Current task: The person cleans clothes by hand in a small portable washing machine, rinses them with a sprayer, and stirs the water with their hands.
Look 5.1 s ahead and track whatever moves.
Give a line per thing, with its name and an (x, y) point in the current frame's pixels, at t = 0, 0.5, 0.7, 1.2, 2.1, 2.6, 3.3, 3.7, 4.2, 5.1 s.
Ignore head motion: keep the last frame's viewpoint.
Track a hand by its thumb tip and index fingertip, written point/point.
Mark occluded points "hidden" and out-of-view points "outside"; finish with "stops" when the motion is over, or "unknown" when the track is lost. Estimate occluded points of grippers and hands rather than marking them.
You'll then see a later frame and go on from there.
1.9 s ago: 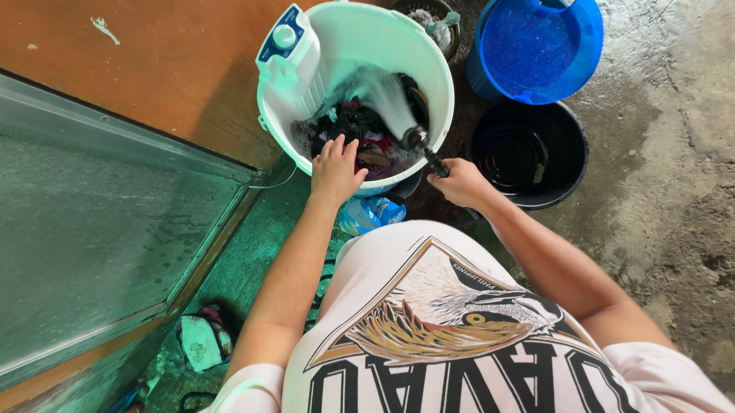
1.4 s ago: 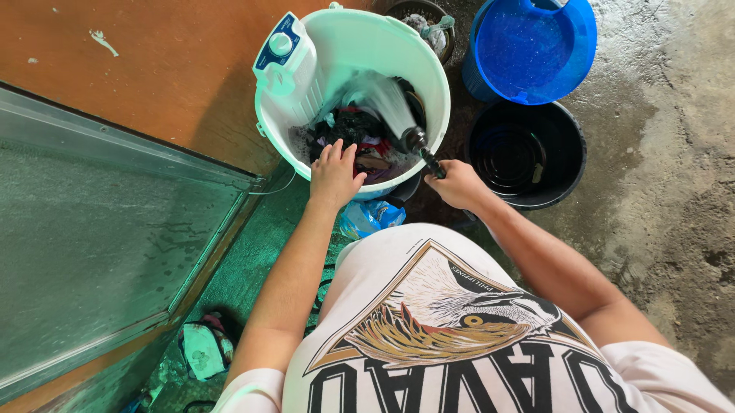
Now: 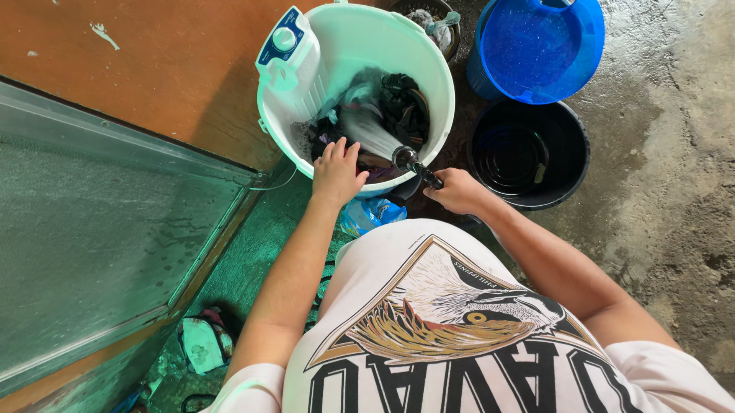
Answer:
black hose spray nozzle: (416, 168) (418, 169) (422, 160) (424, 157) (418, 168) (421, 164) (426, 157) (431, 150) (427, 155) (428, 158)

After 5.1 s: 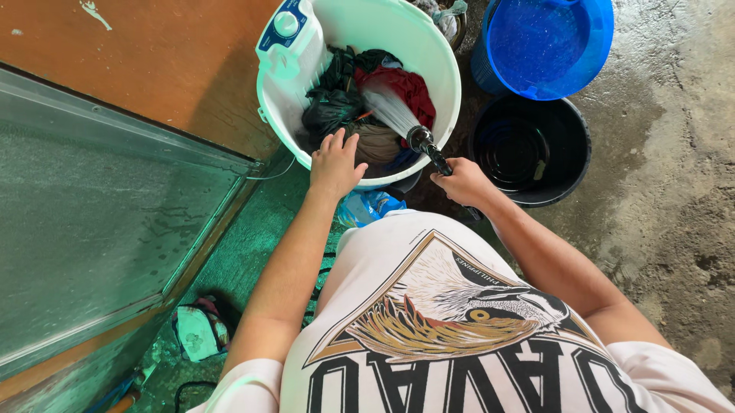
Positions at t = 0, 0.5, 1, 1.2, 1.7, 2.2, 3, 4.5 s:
black hose spray nozzle: (430, 150) (430, 150) (428, 152) (429, 151) (428, 151) (429, 151) (422, 166) (424, 159)

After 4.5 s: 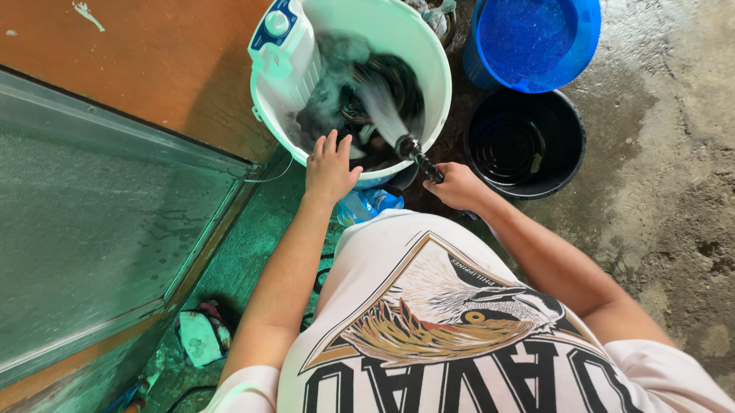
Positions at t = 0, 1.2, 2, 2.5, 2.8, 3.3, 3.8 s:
black hose spray nozzle: (418, 158) (419, 152) (415, 154) (379, 126) (362, 126) (343, 145) (356, 147)
left hand: (359, 171)/(347, 135) (359, 172)/(347, 136) (363, 171)/(350, 137) (395, 140)/(392, 137) (371, 149)/(364, 150) (351, 162)/(347, 161) (357, 167)/(355, 161)
right hand: (425, 184)/(435, 187) (427, 179)/(438, 184) (422, 181)/(432, 187) (378, 172)/(374, 161) (400, 141)/(406, 123) (414, 129)/(415, 119) (424, 131)/(425, 118)

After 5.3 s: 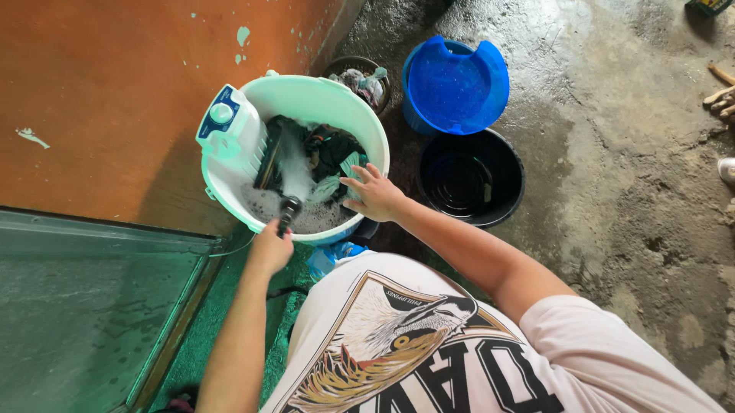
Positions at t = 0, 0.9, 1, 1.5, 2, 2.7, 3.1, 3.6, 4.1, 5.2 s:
black hose spray nozzle: (287, 216) (303, 213) (303, 212) (310, 215) (305, 214) (279, 215) (282, 213) (292, 214) stops
left hand: (288, 233)/(286, 230) (308, 227)/(304, 224) (307, 227)/(305, 225) (313, 233)/(310, 226) (310, 231)/(309, 228) (282, 233)/(282, 230) (288, 231)/(287, 227) stops
right hand: (347, 206)/(343, 180) (312, 196)/(303, 191) (311, 190)/(309, 197) (316, 187)/(306, 187) (323, 184)/(322, 191) (349, 199)/(348, 187) (346, 200)/(346, 183) (344, 203)/(338, 178) stops

